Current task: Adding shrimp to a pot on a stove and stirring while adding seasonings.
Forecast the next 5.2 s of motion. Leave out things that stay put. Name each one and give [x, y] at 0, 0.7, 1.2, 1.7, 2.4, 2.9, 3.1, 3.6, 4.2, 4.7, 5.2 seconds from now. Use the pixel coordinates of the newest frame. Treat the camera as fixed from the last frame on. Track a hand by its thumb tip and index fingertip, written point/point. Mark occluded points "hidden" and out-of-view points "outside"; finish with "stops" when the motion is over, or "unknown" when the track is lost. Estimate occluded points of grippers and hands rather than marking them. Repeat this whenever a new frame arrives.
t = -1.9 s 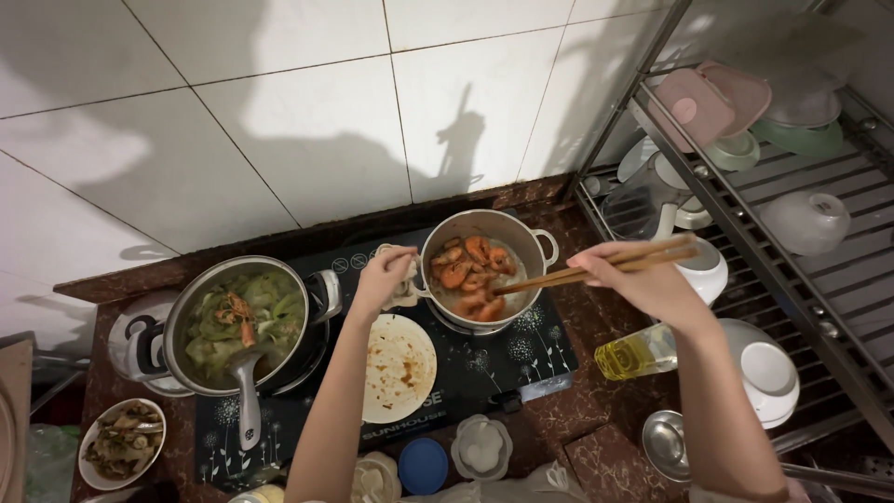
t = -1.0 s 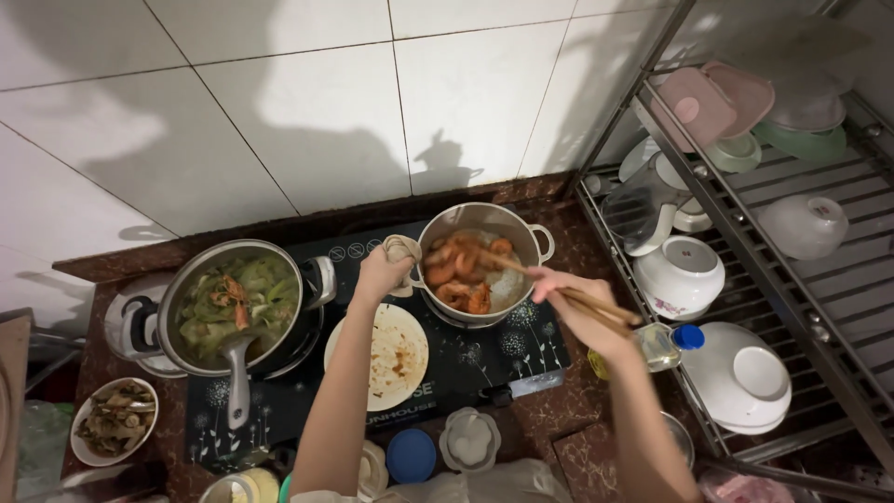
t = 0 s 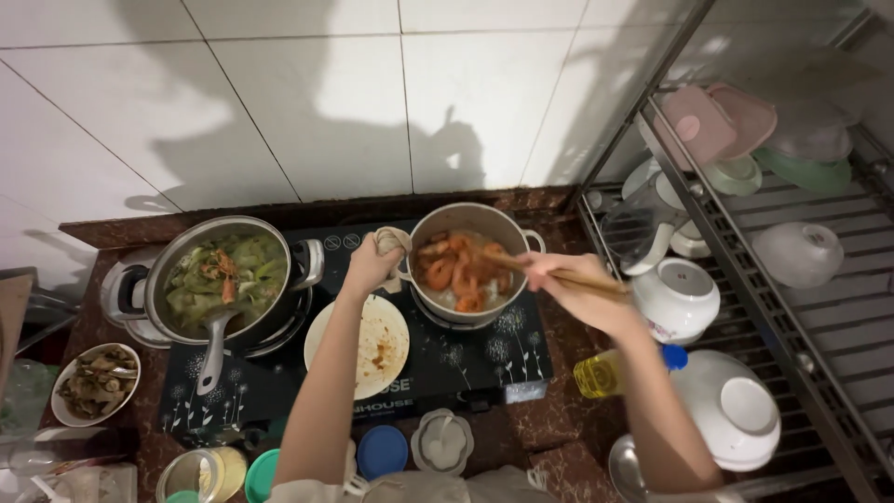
long wooden chopsticks: [556, 274] [565, 248] [563, 290] [550, 261] [571, 299] [566, 297] [553, 292] [557, 256] [537, 283] [542, 296] [547, 288]
orange shrimp: [461, 268] [464, 261] [457, 261] [448, 261] [450, 264] [446, 276] [444, 274] [448, 262] [440, 261] [447, 268] [449, 257]
right hand: [542, 278]/[536, 280] [546, 256]/[542, 265] [539, 298]/[545, 306] [540, 265]/[540, 270] [551, 302]/[552, 317] [546, 304]/[551, 317] [530, 299]/[539, 306] [539, 258]/[543, 269] [526, 290]/[534, 303] [535, 305]/[538, 316] [528, 293]/[534, 305]

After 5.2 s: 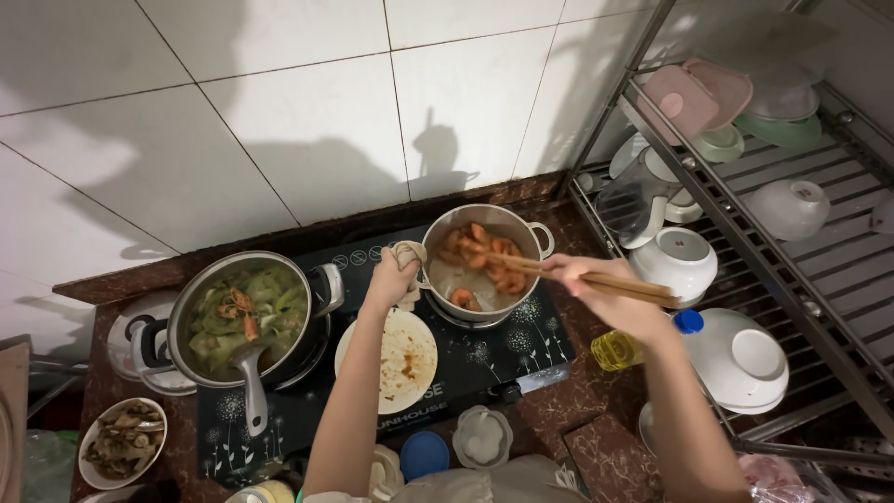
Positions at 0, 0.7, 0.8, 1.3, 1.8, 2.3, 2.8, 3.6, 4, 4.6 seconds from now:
long wooden chopsticks: [580, 277] [570, 289] [562, 277] [574, 271] [583, 256] [576, 275] [605, 262] [573, 278] [593, 257] [585, 282]
right hand: [562, 284]/[569, 294] [555, 295]/[559, 302] [549, 289]/[559, 299] [558, 279]/[571, 288] [570, 271]/[585, 282] [559, 286]/[572, 295] [580, 269]/[586, 284] [562, 290]/[576, 304] [576, 264]/[580, 273] [576, 293]/[577, 301]

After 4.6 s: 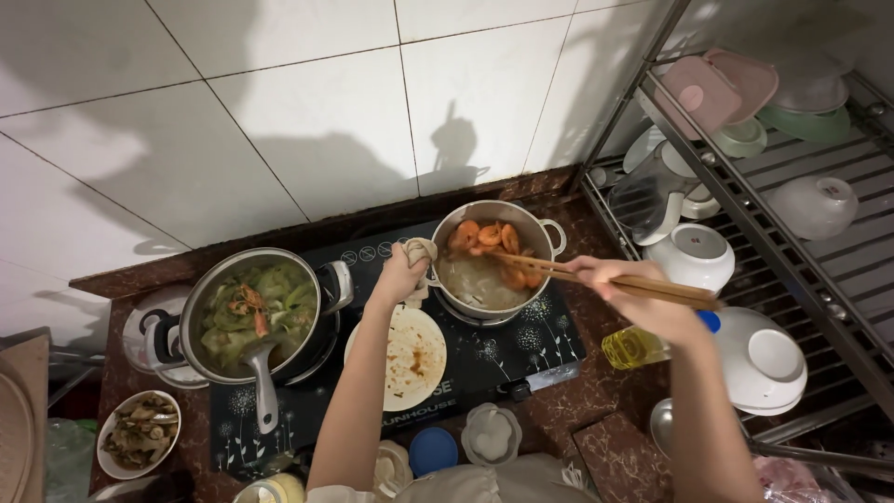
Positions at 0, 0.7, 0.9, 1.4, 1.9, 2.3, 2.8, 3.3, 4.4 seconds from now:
long wooden chopsticks: [601, 278] [616, 287] [588, 275] [603, 251] [589, 289] [610, 273] [612, 278] [614, 253] [562, 278]
orange shrimp: [492, 249] [486, 268] [488, 261] [493, 255] [478, 254] [486, 250] [482, 273] [489, 256] [482, 255]
right hand: [591, 289]/[592, 297] [588, 293]/[607, 305] [579, 283]/[587, 293] [590, 260]/[599, 263] [560, 296]/[573, 308] [591, 277]/[585, 283] [590, 287]/[601, 298] [587, 260]/[591, 270] [550, 288]/[554, 299]

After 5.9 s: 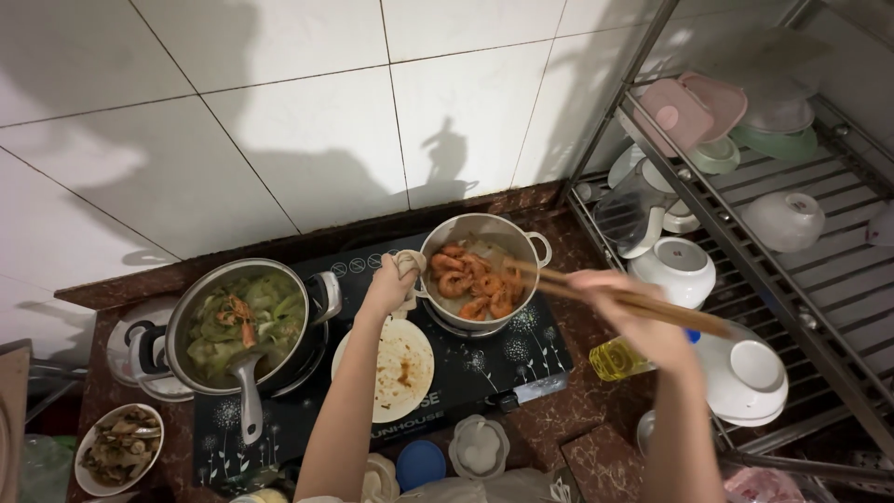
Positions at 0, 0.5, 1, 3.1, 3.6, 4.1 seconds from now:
long wooden chopsticks: [615, 296] [719, 365] hidden [573, 372] [488, 359] [519, 310]
beige cloth: [409, 270] [377, 246] [390, 280] stops
plastic jar of pale yellow seasoning: hidden hidden hidden hidden [437, 407] [467, 340]
white plastic spoon: hidden hidden hidden hidden [443, 399] [485, 320]
left hand: [417, 270]/[396, 263] [399, 247]/[353, 232] [398, 337]/[372, 301] unknown
right hand: [588, 300]/[580, 300] [831, 421]/[836, 433] outside [629, 401]/[611, 379] [478, 391]/[479, 364] [512, 325]/[524, 320]

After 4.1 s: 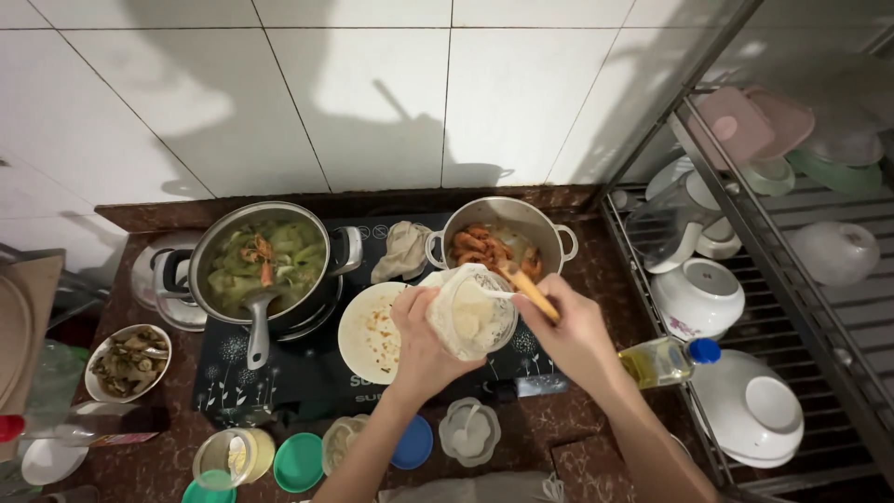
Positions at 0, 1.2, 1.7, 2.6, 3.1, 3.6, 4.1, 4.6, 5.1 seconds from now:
long wooden chopsticks: [528, 289] [595, 251] [611, 254] [569, 257] [597, 226] [505, 274] [513, 346] [562, 417] [526, 406]
plastic jar of pale yellow seasoning: [471, 312] [420, 256] [441, 256] [452, 242] [434, 241] [428, 311] outside [143, 460] [140, 460]
white plastic spoon: [492, 293] [531, 216] [544, 212] [489, 229] [557, 200] [433, 305] outside [121, 460] [121, 461]
left hand: [479, 350]/[432, 290] [443, 289]/[387, 238] [459, 289]/[410, 235] [473, 272]/[424, 220] [458, 269]/[405, 220] [448, 340]/[382, 292] outside [168, 461]/[86, 477] outside/[289, 487]
right hand: [518, 302]/[531, 301] [570, 228]/[575, 234] [579, 227]/[588, 235] [532, 234]/[536, 247] [580, 225]/[588, 224] [482, 302]/[494, 261] [477, 326]/[474, 306] [523, 398]/[534, 377] [499, 426]/[505, 415]

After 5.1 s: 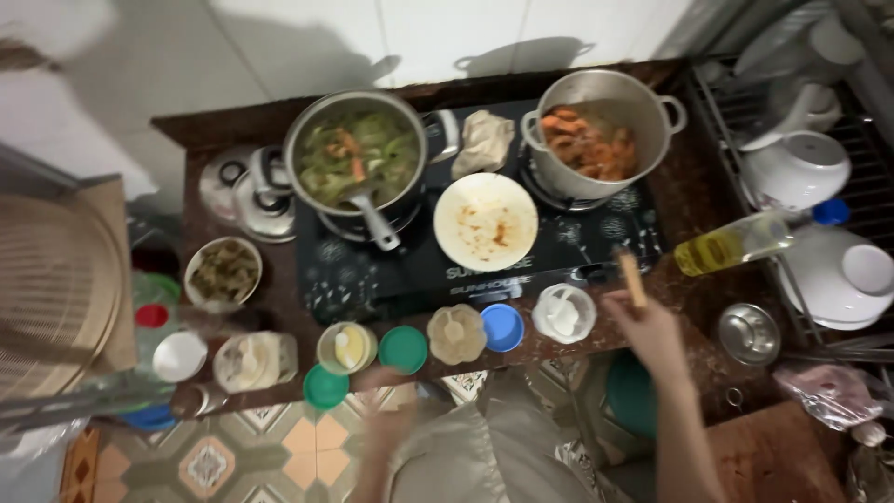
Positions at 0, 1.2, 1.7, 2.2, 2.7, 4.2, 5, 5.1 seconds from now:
long wooden chopsticks: [636, 286] [682, 263] [723, 166] [730, 57] [760, 43] [812, 220] outside outside
clear jar of white seasoning: [564, 313] [600, 261] [650, 143] [591, 108] [557, 126] [641, 304] [601, 309] [601, 309]
small white plastic scoop: [562, 307] hidden hidden [655, 80] [704, 49] [643, 309] [603, 311] [603, 311]
left hand: [406, 391]/[398, 374] [616, 303]/[576, 229] [653, 197]/[644, 91] [607, 153]/[574, 61] [587, 164]/[537, 83] [648, 340]/[633, 266] [695, 361]/[682, 328] [722, 347]/[697, 319]
right hand: [609, 306]/[610, 297] [636, 264]/[632, 251] [666, 156]/[655, 141] [708, 74]/[694, 87] [743, 45]/[739, 49] [792, 216]/[780, 198] outside outside

